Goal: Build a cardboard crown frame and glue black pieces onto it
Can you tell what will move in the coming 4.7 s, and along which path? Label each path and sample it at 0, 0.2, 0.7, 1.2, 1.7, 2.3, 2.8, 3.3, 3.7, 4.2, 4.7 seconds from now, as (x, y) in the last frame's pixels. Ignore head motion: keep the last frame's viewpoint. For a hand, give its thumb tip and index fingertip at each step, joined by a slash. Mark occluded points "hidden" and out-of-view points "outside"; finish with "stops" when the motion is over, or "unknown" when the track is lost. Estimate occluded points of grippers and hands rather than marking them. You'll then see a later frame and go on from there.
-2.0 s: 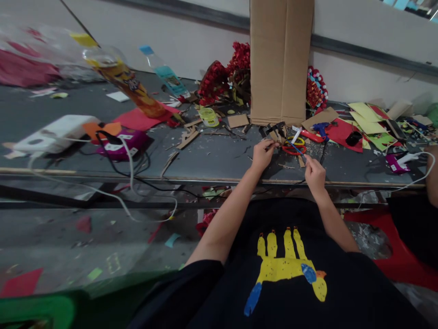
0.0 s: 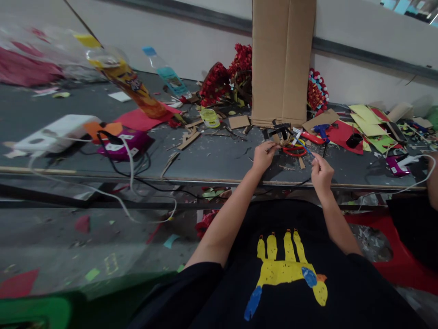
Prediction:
thin blue stick: (306, 150) (303, 151) (303, 153) (303, 156) (302, 157) (301, 157) (301, 157) (300, 158) (298, 155) stops
right hand: (318, 162)/(311, 155) (314, 164)/(307, 156) (315, 168)/(308, 159) (315, 170)/(308, 161) (315, 171)/(307, 162) (313, 170)/(306, 162) (314, 172)/(306, 164) stops

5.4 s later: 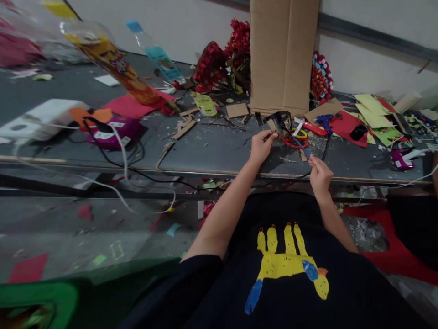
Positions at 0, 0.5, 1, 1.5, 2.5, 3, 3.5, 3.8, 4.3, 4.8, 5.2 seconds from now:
right hand: (316, 165)/(307, 156) (317, 165)/(308, 156) (317, 166)/(309, 157) (308, 161)/(300, 153) (312, 160)/(304, 153) (305, 157)/(299, 149) (306, 161)/(299, 154) (310, 166)/(303, 159) (312, 165)/(304, 158) (314, 163)/(306, 156) (317, 163)/(309, 155)

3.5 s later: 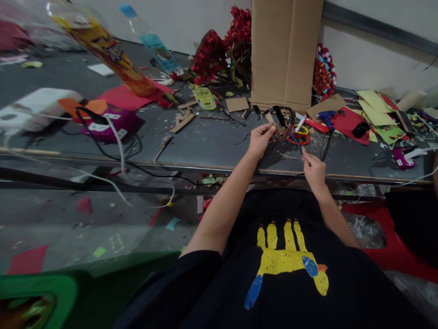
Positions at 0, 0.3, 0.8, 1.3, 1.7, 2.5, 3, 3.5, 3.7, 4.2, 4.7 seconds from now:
thin blue stick: (296, 141) (298, 144) (301, 145) (302, 143) (305, 143) (302, 143) (305, 142) (306, 141) (303, 139) (308, 141) (305, 135)
left hand: (276, 126)/(276, 130) (276, 126)/(276, 130) (278, 131)/(277, 137) (279, 131)/(277, 137) (279, 131)/(275, 138) (278, 130)/(277, 136) (279, 131)/(277, 137) stops
right hand: (307, 158)/(300, 151) (311, 163)/(305, 156) (313, 162)/(305, 155) (316, 160)/(308, 153) (318, 160)/(311, 152) (316, 160)/(308, 153) (318, 159)/(311, 151) (318, 158)/(311, 150) (314, 155)/(306, 148) (320, 159)/(313, 151) (317, 150)/(308, 143)

